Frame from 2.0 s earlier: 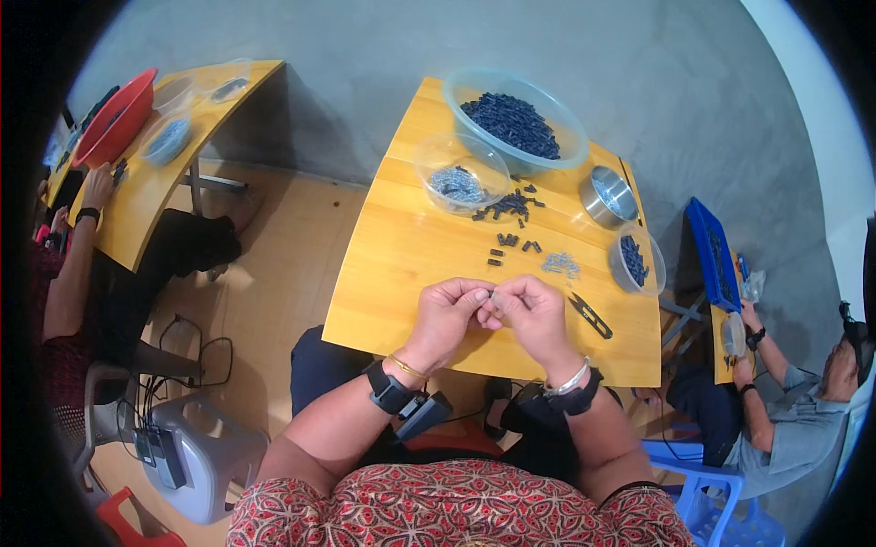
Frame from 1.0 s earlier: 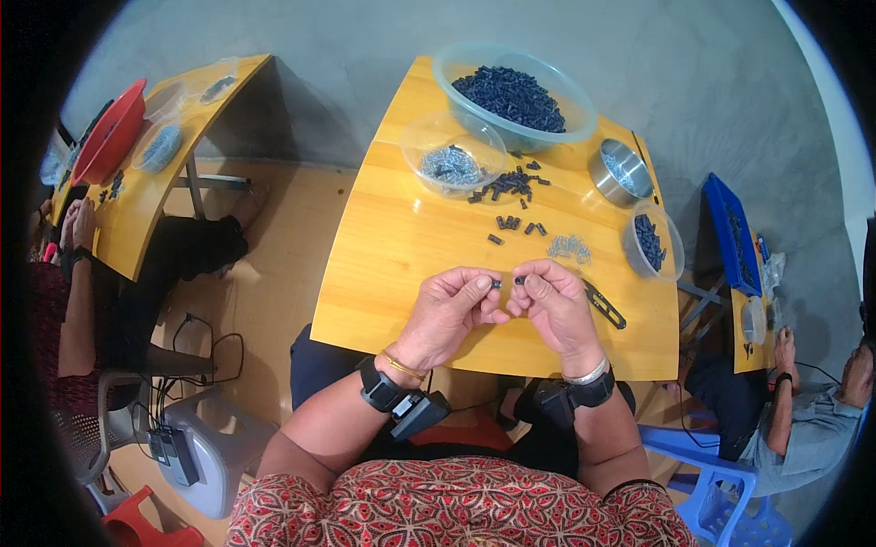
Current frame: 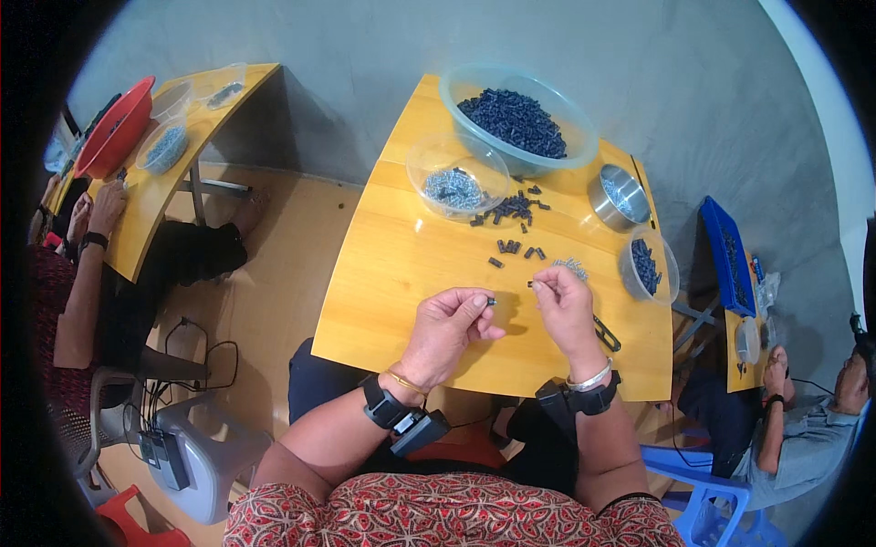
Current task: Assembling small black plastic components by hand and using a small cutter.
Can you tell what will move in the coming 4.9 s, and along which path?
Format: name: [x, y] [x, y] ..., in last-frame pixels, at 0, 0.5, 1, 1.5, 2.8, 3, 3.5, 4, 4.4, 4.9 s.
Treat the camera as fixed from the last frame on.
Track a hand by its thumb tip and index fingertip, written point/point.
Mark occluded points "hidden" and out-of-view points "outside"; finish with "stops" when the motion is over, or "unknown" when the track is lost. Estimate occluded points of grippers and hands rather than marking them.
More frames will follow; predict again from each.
small black plastic piece: [490, 301] [469, 285] [474, 290] [474, 292] [488, 301] [490, 303] [493, 305] [496, 307] [499, 312] [498, 333]
small black plastic piece: hidden hidden hidden hidden [500, 305] [499, 305] [501, 307] [503, 309] [504, 322] [505, 335]
left hand: [477, 300]/[490, 297] [456, 285]/[469, 282] [462, 289]/[476, 284] [461, 290]/[476, 290] [476, 297]/[490, 297] [476, 299]/[491, 300] [481, 304]/[493, 311] [485, 304]/[495, 304] [490, 312]/[497, 304] [498, 339]/[499, 335]
right hand: [536, 284]/[537, 282] [563, 254]/[563, 251] [533, 234]/[535, 234] [521, 230]/[525, 227] [504, 312]/[512, 310] [503, 312]/[509, 312] [500, 328]/[497, 325] [507, 317]/[506, 312] [503, 321]/[503, 319] [514, 338]/[515, 339]

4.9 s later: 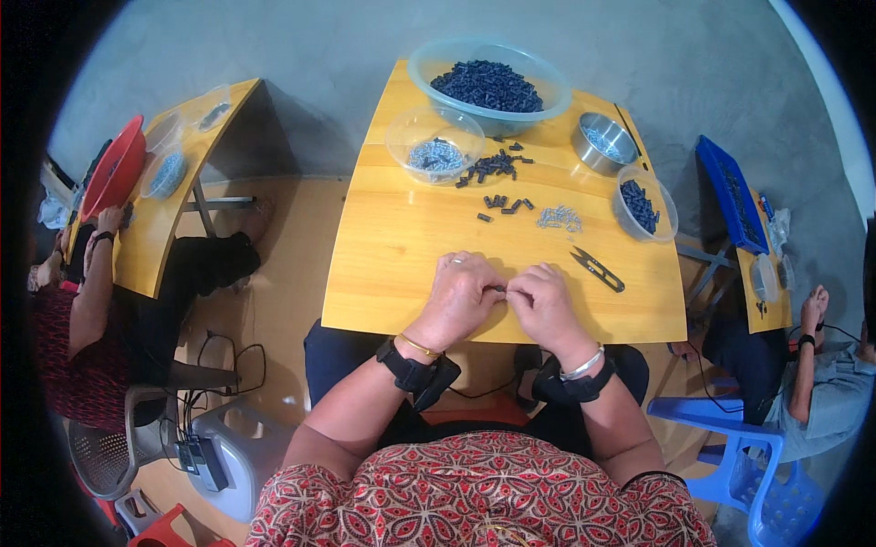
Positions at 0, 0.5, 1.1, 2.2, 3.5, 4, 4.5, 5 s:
small black plastic piece: [497, 289] hidden hidden [499, 257] hidden hidden hidden hidden
small black plastic piece: [504, 290] hidden hidden [506, 257] hidden hidden hidden hidden
small black plastic piece: [528, 204] [528, 204] [528, 204] [528, 204] [528, 200] [520, 234] [497, 271] [493, 264]
left hand: [497, 294]/[497, 290] [493, 294]/[494, 293] [491, 291]/[490, 287] [482, 257]/[491, 255] [469, 260]/[482, 256] [480, 264]/[491, 258] [488, 273]/[494, 273] [484, 265]/[493, 264]
right hand: [513, 291]/[514, 292] [498, 259]/[492, 261] [499, 253]/[495, 253] [519, 264]/[520, 252] [534, 206]/[531, 199] [526, 244]/[526, 235] [554, 278]/[553, 267] [584, 252]/[586, 249]

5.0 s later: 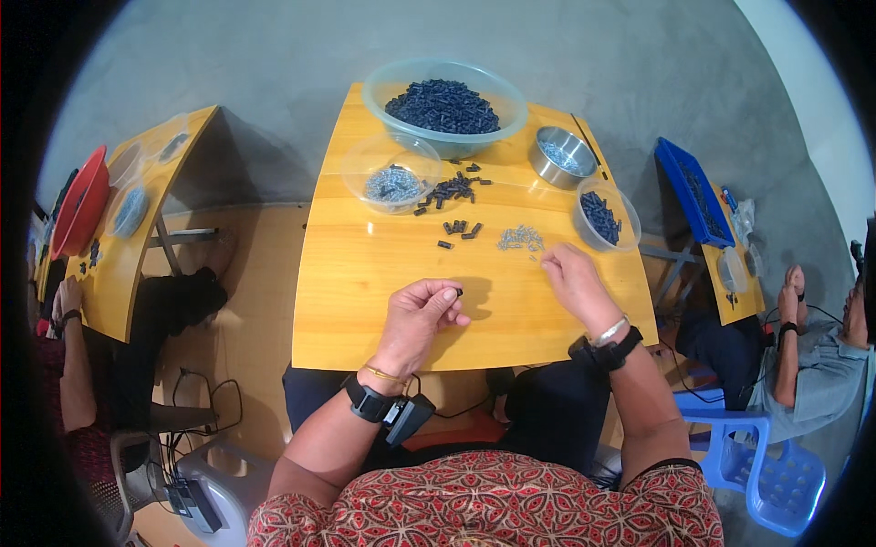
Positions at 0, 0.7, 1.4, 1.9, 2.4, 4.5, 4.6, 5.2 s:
small black plastic piece: [458, 291] [456, 290] [463, 293] [466, 296] hidden [438, 285] stops
tiny metal spring: [542, 261] [478, 285] [465, 294] [465, 299] hidden hidden hidden hidden
left hand: [449, 292]/[458, 290] [437, 287]/[453, 286] [445, 291]/[456, 290] [451, 297]/[458, 302] [443, 290]/[453, 295] [421, 286]/[432, 284] stops
right hand: [548, 269]/[550, 266] [483, 290]/[486, 284] [474, 298]/[472, 295] [478, 302]/[471, 303] [462, 296]/[454, 294] [489, 223]/[486, 219] [484, 219]/[482, 217] [453, 207]/[443, 200]

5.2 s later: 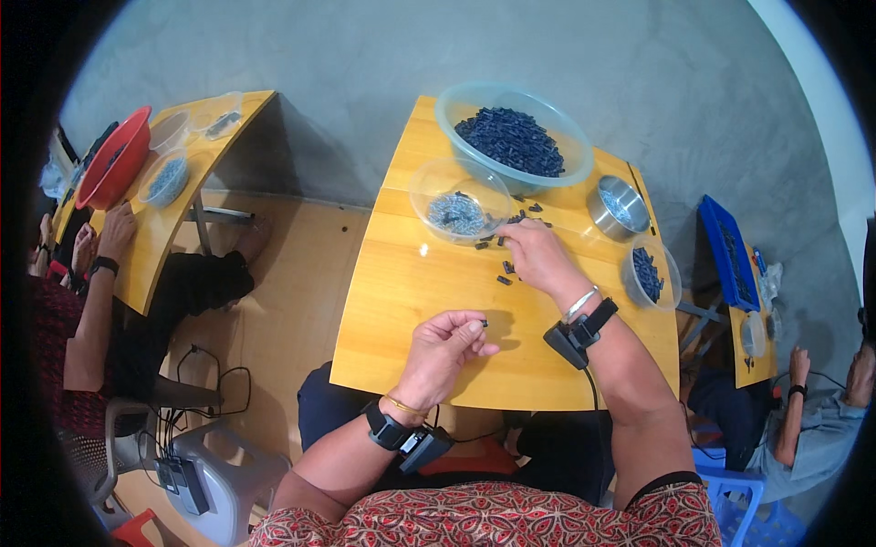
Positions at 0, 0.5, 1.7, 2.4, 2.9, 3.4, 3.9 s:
small black plastic piece: [483, 323] [484, 324] [484, 324] [488, 327] [541, 425] [549, 447] [551, 445]
small black plastic piece: hidden hidden hidden [544, 313] [570, 443] [563, 453] [562, 448]
left hand: [473, 326]/[481, 320] [476, 327]/[483, 321] [475, 327]/[483, 321] [479, 329]/[489, 324] [523, 424]/[540, 417] [534, 446]/[548, 441] [533, 447]/[549, 439]
right hand: [510, 245]/[502, 236] [506, 249]/[490, 241] [509, 254]/[503, 253] [549, 317]/[539, 314] [589, 440]/[577, 436] [577, 450]/[568, 449] [575, 445]/[569, 445]

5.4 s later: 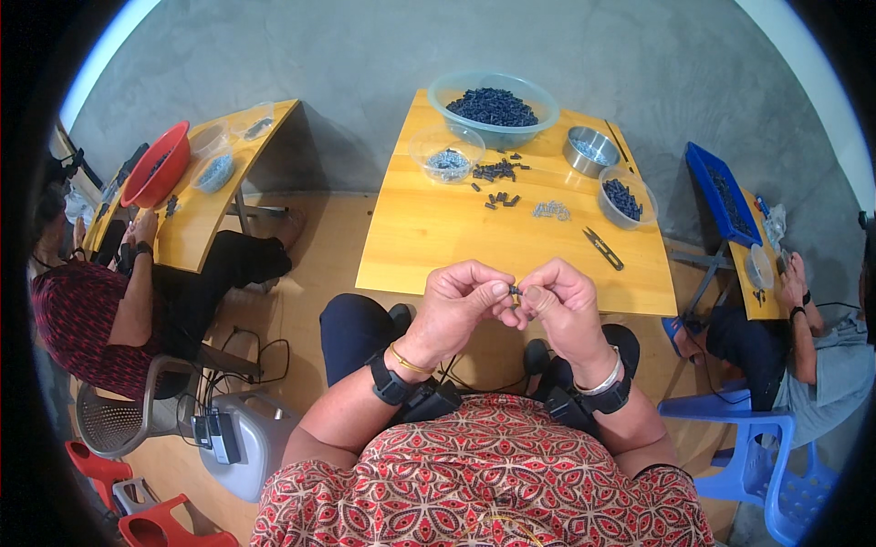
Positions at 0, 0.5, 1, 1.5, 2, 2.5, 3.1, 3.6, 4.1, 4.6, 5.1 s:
small black plastic piece: [513, 290] [514, 295] [508, 278] [508, 274] [511, 274] hidden hidden [510, 253] [528, 273] stops
small black plastic piece: [520, 291] [519, 298] [517, 287] [515, 278] hidden hidden hidden hidden [540, 273] stops
left hand: [499, 288]/[510, 285] [501, 293]/[510, 292] [498, 279]/[505, 280] [498, 278]/[506, 271] [505, 280]/[507, 273] [501, 287]/[499, 286] [499, 286]/[497, 288] [501, 251]/[501, 259] [513, 276]/[520, 276] [512, 280]/[517, 280] [511, 285]/[518, 280]
right hand: [525, 291]/[526, 293] [522, 296]/[523, 300] [517, 277]/[511, 275] [516, 288]/[517, 284] [520, 282]/[519, 279] [507, 246]/[500, 246] [503, 251]/[502, 257] [516, 267]/[519, 253] [542, 278]/[543, 272] [537, 282]/[534, 272] [534, 284]/[533, 273]

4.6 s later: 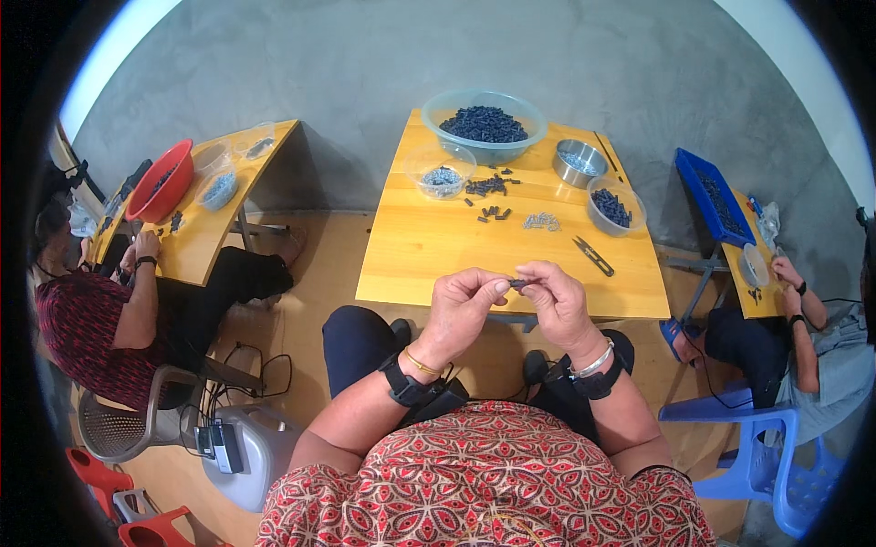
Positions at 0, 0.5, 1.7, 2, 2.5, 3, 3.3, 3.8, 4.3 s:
pile of black plastic pieces: [487, 186] [487, 186] [488, 189] [486, 190] [484, 190] [482, 193] [485, 193] [478, 189] [469, 197]
left hand: [501, 288]/[506, 288] [502, 293]/[508, 289] [484, 273]/[491, 270] [486, 275]/[494, 271] stops
right hand: [525, 289]/[522, 279] [523, 291]/[521, 281] [516, 194]/[495, 173] [510, 192]/[493, 176] [514, 200]/[497, 184] [503, 196]/[490, 174] [507, 191]/[500, 179] [500, 208]/[493, 191] [485, 216]/[472, 194]

